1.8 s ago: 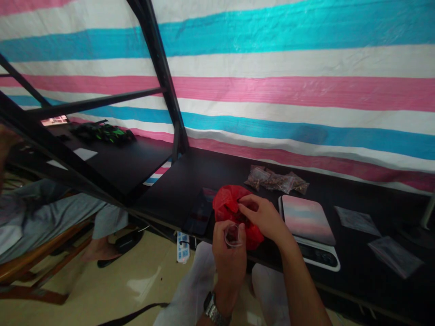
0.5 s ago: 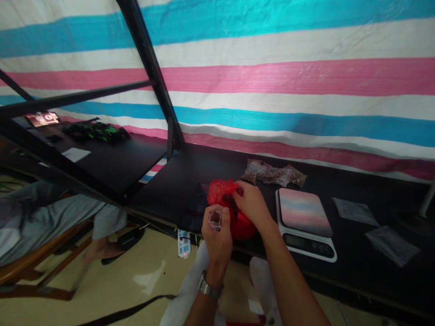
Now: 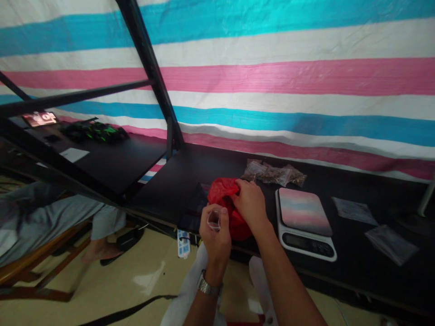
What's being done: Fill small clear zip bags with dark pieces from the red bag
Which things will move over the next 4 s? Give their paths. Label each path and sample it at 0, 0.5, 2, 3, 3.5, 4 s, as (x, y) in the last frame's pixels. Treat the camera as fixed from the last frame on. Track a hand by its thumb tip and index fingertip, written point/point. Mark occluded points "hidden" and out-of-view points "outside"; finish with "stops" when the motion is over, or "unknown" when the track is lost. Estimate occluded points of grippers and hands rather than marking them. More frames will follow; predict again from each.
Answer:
red plastic bag: (227, 200) (234, 208) (234, 209) (237, 199) (236, 206) (234, 203)
small clear zip bag with dark pieces: (214, 220) (212, 216) (213, 223) (227, 212) (222, 225) (225, 227)
left hand: (225, 204)/(223, 210) (216, 199)/(217, 203) (217, 203)/(216, 209) (237, 208)/(228, 205) (229, 213)/(223, 211) (233, 217)/(230, 218)
right hand: (233, 191)/(232, 185) (234, 190)/(234, 188) (233, 192)/(231, 195) (234, 210)/(228, 196) (241, 204)/(239, 200) (240, 198)/(238, 192)

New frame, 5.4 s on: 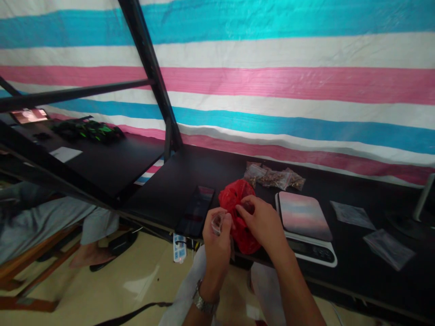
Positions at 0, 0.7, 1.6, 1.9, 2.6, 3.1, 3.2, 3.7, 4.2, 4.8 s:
red plastic bag: (239, 212) (242, 211) (246, 217) (244, 215) (246, 223) (241, 224) stops
small clear zip bag with dark pieces: (221, 228) (218, 231) (224, 230) (224, 229) (221, 230) (215, 229) (215, 230) (218, 229) (217, 228) (227, 219)
left hand: (229, 212)/(226, 214) (223, 211)/(220, 212) (230, 212)/(227, 212) (231, 212)/(229, 213) (227, 211)/(224, 212) (222, 211)/(218, 213) (221, 211)/(218, 213) (225, 210)/(222, 212) (221, 209)/(218, 211) (239, 213)/(227, 208)
right hand: (239, 205)/(239, 205) (251, 198)/(252, 196) (249, 209)/(245, 203) (244, 200)/(241, 193) (246, 217)/(244, 215) (244, 212)/(239, 213) (246, 205)/(244, 206) (243, 207)/(242, 207) (245, 207)/(240, 212) (237, 214)/(232, 205)

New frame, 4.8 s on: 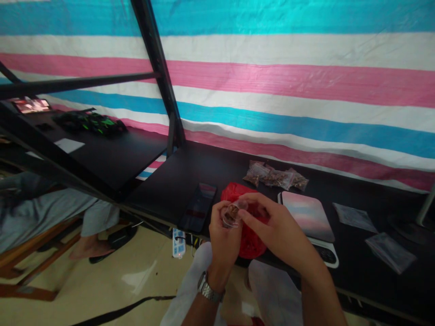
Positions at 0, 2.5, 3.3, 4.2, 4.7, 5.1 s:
red plastic bag: (245, 220) (247, 213) (237, 205) (237, 201) (242, 208) (244, 211)
small clear zip bag with dark pieces: (230, 216) hidden (241, 260) (243, 240) (239, 237) (228, 245)
right hand: (241, 212)/(236, 203) (249, 216)/(243, 208) (245, 194)/(241, 190) (244, 192)/(238, 188) (257, 211)/(248, 207) (248, 209)/(243, 205)

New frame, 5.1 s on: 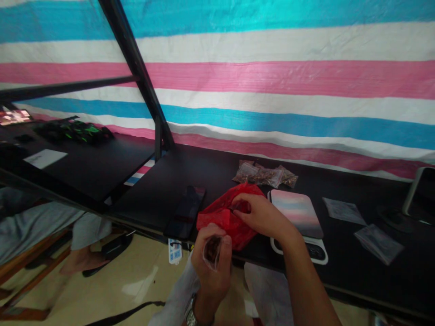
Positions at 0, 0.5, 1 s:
red plastic bag: (230, 215) (242, 192) (237, 188)
small clear zip bag with dark pieces: (212, 252) (176, 236) (171, 227)
left hand: (226, 231)/(224, 236) (208, 205)/(193, 218) (191, 200)/(187, 207)
right hand: (237, 211)/(232, 208) (254, 190)/(255, 189) (254, 190)/(256, 169)

